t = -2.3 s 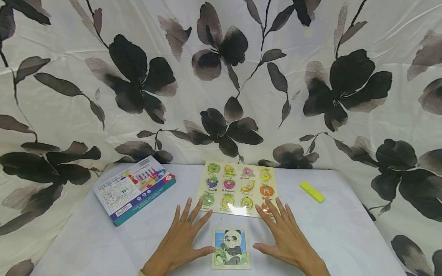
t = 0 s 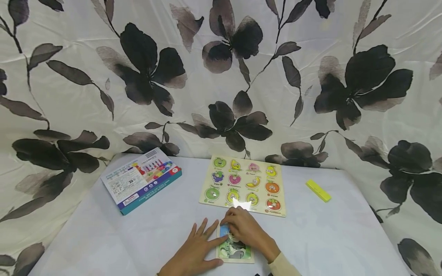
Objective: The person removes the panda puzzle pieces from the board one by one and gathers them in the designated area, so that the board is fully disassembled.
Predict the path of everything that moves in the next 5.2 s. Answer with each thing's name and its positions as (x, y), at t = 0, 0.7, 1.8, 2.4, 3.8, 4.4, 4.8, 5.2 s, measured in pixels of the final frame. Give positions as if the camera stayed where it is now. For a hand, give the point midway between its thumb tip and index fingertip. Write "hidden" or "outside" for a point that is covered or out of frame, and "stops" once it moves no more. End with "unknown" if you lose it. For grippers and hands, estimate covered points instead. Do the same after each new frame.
blue sky corner puzzle piece: (224, 230) (224, 230) (225, 230) (225, 230) (263, 226) (265, 231) stops
right hand: (218, 223) (219, 222) (218, 220) (220, 223) (257, 222) (259, 227) stops

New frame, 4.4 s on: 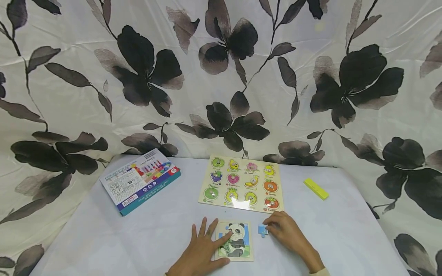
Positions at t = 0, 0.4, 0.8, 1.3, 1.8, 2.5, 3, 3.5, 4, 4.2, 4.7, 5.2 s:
panda face puzzle piece: (233, 229) (233, 229) (233, 229) (233, 229) (233, 229) (233, 229) (233, 229) (234, 229) (237, 225) (248, 221) (276, 225) (280, 230)
right hand: (258, 226) (258, 225) (259, 225) (246, 221) (222, 226) (222, 226) (226, 225) (227, 223) (233, 219) (244, 214) (271, 218) (274, 223)

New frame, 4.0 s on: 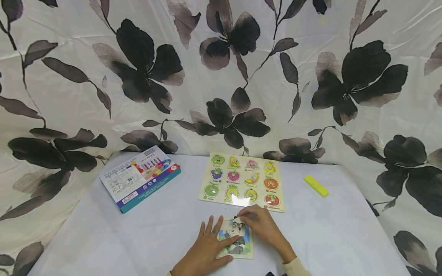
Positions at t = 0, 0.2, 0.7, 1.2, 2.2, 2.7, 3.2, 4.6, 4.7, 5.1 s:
panda face puzzle piece: (238, 222) (249, 218) (277, 223) (281, 227) stops
right hand: (233, 216) (245, 212) (272, 215) (275, 220) (273, 219) (253, 213) (230, 219) (227, 224) (226, 224) (228, 220)

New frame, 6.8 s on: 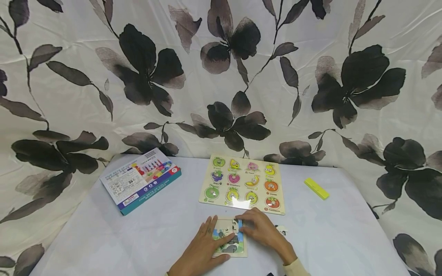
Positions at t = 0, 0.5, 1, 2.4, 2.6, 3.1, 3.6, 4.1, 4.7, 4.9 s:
panda ear corner puzzle piece: (238, 224) (245, 223) (280, 221) (294, 229) stops
right hand: (231, 222) (240, 220) (273, 218) (287, 226) (288, 226) (289, 226) (289, 226) (284, 219) (238, 217) (225, 221)

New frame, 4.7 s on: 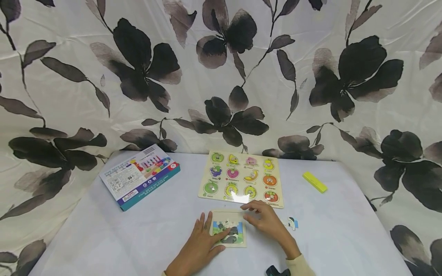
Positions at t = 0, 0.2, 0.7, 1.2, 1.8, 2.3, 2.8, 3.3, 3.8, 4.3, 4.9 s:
blue and green bamboo puzzle piece: (218, 226) (218, 226) (218, 226) (218, 226) (217, 226) (217, 227) (218, 223) (241, 219) (261, 230) (265, 235) (265, 235)
right hand: (236, 212) (223, 215) (210, 222) (210, 223) (214, 219) (212, 222) (213, 217) (237, 213) (256, 224) (258, 228) (258, 229)

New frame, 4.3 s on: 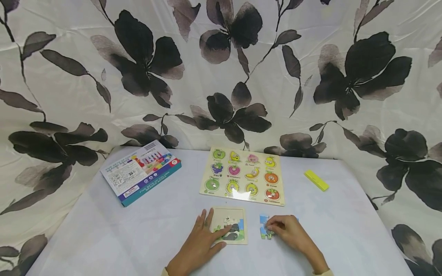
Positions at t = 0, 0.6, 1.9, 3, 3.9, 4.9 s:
right hand: (259, 226) (259, 227) (259, 227) (235, 217) (227, 215) (227, 214)

